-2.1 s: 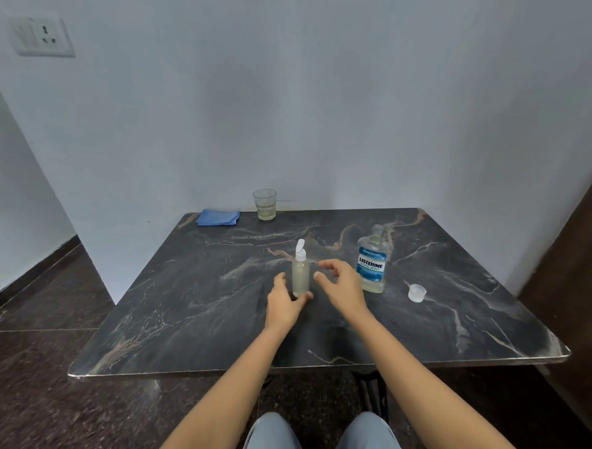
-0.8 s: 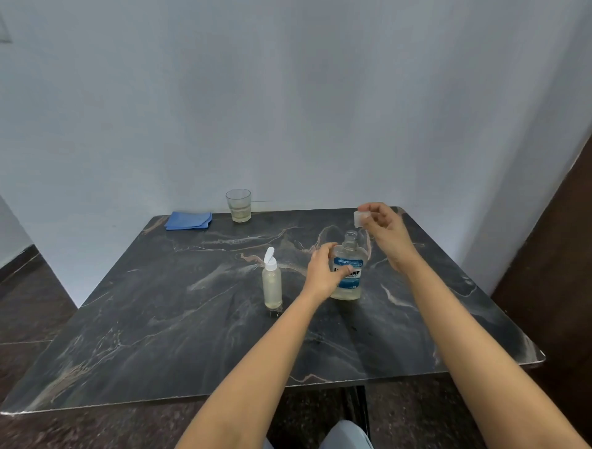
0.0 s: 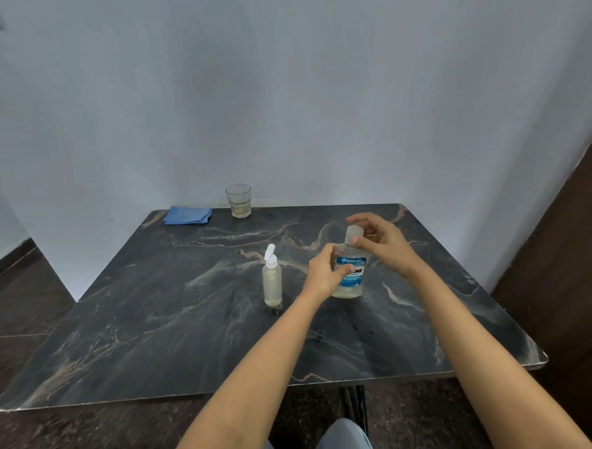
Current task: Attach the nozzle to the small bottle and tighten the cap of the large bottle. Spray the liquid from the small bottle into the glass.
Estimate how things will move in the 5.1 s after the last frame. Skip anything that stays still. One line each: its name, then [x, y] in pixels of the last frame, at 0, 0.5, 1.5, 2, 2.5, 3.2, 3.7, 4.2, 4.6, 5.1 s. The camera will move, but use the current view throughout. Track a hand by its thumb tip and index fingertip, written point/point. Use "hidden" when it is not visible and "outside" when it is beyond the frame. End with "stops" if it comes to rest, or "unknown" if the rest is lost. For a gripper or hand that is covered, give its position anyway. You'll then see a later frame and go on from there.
small clear pump bottle: [272, 281] [272, 281] [272, 281] [272, 281] [270, 280] [268, 256] [268, 262] stops
large Listerine bottle: [350, 268] [350, 267] [351, 271] [348, 273] [350, 270] [341, 257] stops
translucent white bottle cap: [354, 234] [354, 237] [354, 237] [354, 237] [354, 236] [346, 225] stops
left hand: [351, 266]/[342, 250] [349, 267]/[342, 250] [352, 268]/[340, 254] [292, 286]/[280, 283] [284, 288]/[268, 272] [280, 263]/[267, 250] [280, 270]/[267, 257] [254, 256]/[245, 251] [240, 225]/[232, 224] [250, 214]/[223, 207]
right hand: [352, 239]/[348, 226] [363, 235]/[346, 232] [343, 223]/[362, 241] [353, 251]/[371, 247] [344, 286]/[355, 267] [338, 273]/[345, 254] [339, 277]/[347, 256] [318, 286]/[318, 273] [290, 246]/[289, 238] [270, 233]/[272, 232]

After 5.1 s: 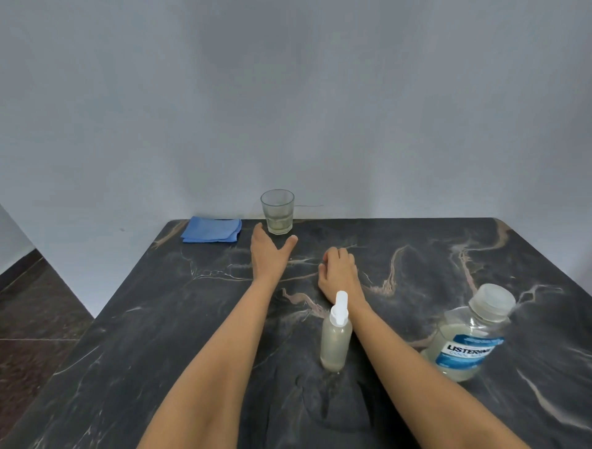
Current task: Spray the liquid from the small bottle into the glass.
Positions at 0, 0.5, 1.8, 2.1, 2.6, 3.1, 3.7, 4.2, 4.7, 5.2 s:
small clear pump bottle: [336, 339] [336, 339] [336, 339] [336, 340] [329, 319] [298, 335] [289, 336] [288, 334] [289, 334] [303, 325]
clear drinking glass: [278, 211] [278, 207] [251, 340] [249, 352] [241, 344] [239, 348] stops
left hand: [295, 235]/[258, 223] [297, 218]/[264, 205] [282, 353]/[234, 313] [280, 366]/[231, 327] [272, 361]/[226, 319] stops
right hand: [323, 263]/[325, 262] [321, 261]/[324, 261] [354, 334]/[347, 302] [330, 350]/[332, 314] [304, 325]/[308, 279] [286, 346]/[245, 294] [272, 347]/[244, 302] [276, 339]/[250, 303] [275, 339]/[253, 304] [286, 323]/[285, 278]

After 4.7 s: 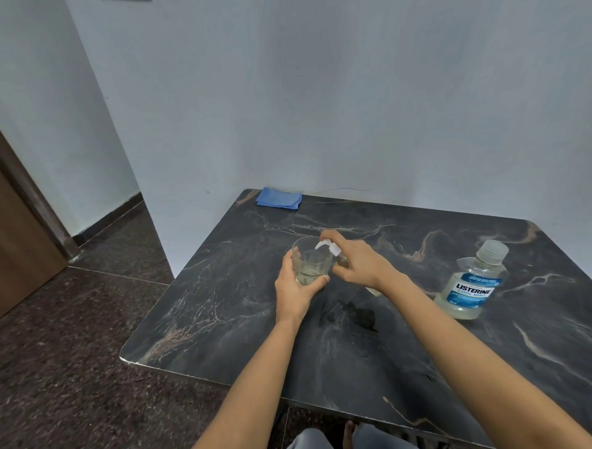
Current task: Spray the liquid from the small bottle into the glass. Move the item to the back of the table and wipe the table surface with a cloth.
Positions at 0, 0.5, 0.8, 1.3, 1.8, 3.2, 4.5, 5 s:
small clear pump bottle: [343, 260] [355, 254] [382, 247] [391, 258] [391, 248] [367, 193] stops
large Listerine bottle: [473, 287] [473, 287] [473, 287] [473, 287] [473, 287] [473, 287] [473, 283] [464, 245]
translucent white bottle cap: [492, 252] [492, 252] [492, 252] [492, 252] [492, 252] hidden [492, 251] [479, 212]
clear drinking glass: [312, 261] [312, 260] [313, 260] [311, 259] [317, 232] [329, 187] stops
left hand: [330, 279]/[301, 248] [331, 278]/[301, 247] [331, 278]/[300, 247] [330, 276]/[300, 253] [332, 247]/[304, 227] [338, 199]/[309, 188] [394, 283]/[379, 269] [372, 252]/[360, 240]
right hand: [334, 263]/[321, 238] [342, 253]/[346, 223] [369, 239]/[381, 228] [372, 257]/[393, 236] [378, 255]/[397, 244] [360, 210]/[376, 203] [442, 293]/[506, 289] [436, 247]/[479, 239]

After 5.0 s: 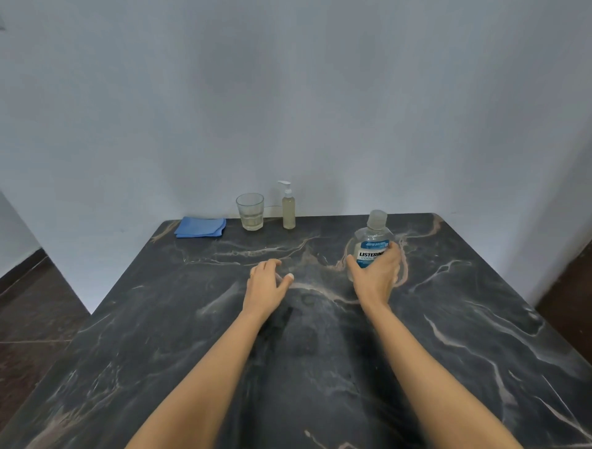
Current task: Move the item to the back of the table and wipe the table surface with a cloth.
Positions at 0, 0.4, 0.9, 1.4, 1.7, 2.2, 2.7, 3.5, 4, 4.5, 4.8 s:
large Listerine bottle: [372, 251] [350, 205] [344, 205] stops
translucent white bottle cap: [376, 219] [355, 179] [346, 181] stops
folded blue cloth: [201, 227] [201, 227] [201, 227] [201, 227] [201, 227] [197, 228] [196, 228] [249, 267] [317, 359] [343, 337] [320, 390]
left hand: [290, 272]/[279, 261] [280, 248]/[275, 238] [282, 252]/[280, 245] [260, 257]/[261, 252] [201, 272]/[197, 266] [183, 273]/[177, 271] [183, 271]/[173, 266] [199, 298]/[196, 295] [233, 335]/[227, 330] [233, 361]/[227, 346] [233, 357]/[228, 350]
right hand: [348, 257]/[384, 243] [332, 208]/[361, 201] [328, 211]/[354, 202] [323, 228]/[347, 218] [266, 238]/[269, 223] [219, 233]/[208, 222] [210, 234]/[209, 235] [261, 257]/[260, 257] [324, 399]/[330, 384] [327, 335]/[321, 312] [294, 396]/[285, 359]

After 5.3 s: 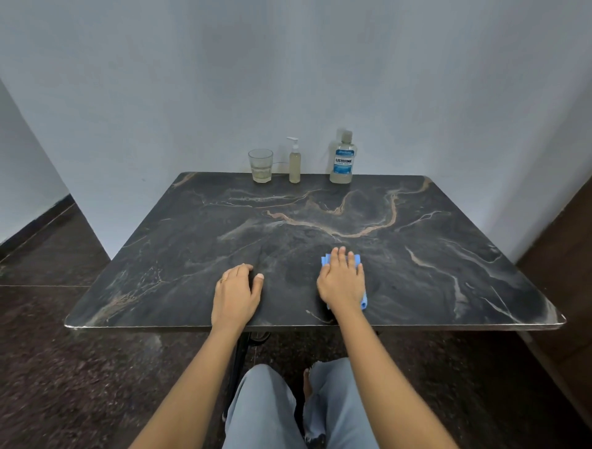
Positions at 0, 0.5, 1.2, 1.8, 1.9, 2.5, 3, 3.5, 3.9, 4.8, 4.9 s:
folded blue cloth: [343, 276] [356, 279] [361, 293] [400, 287] [408, 275] [412, 278] [416, 278] [435, 272] [446, 295] [396, 278] [375, 274]
left hand: [259, 274]/[251, 269] [263, 276]/[253, 268] [265, 276]/[252, 266] [288, 275]/[282, 267] [290, 277]/[286, 269] [313, 276]/[309, 269] [312, 277]/[306, 271] [310, 277]/[307, 274] [308, 276]/[306, 272] [261, 272]/[259, 266] [244, 271]/[241, 267]
right hand: [324, 267]/[332, 249] [337, 270]/[338, 250] [349, 286]/[345, 263] [384, 273]/[383, 255] [391, 261]/[394, 245] [388, 266]/[391, 249] [392, 268]/[394, 251] [417, 259]/[421, 244] [424, 280]/[422, 260] [371, 266]/[371, 248] [354, 263]/[355, 245]

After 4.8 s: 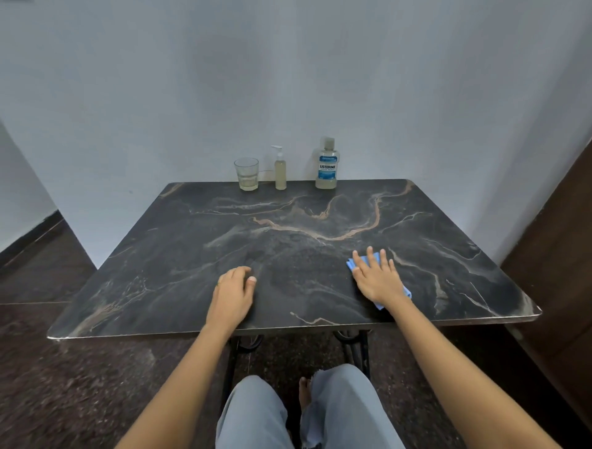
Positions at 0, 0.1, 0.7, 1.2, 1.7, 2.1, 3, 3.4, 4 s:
folded blue cloth: [377, 278] [358, 275] [285, 303] [328, 283] [270, 270] [303, 292] [329, 271] [255, 278] [325, 240]
left hand: [246, 277]/[244, 272] [229, 277]/[227, 273] [222, 275]/[225, 270] [218, 272]/[222, 268] [214, 275]/[217, 269] [211, 272]/[216, 266] stops
right hand: [355, 267]/[354, 250] [338, 264]/[339, 248] [261, 304]/[252, 284] [306, 275]/[306, 257] [255, 265]/[253, 248] [284, 286]/[285, 263] [308, 265]/[312, 247] [235, 275]/[229, 258] [313, 233]/[316, 222]

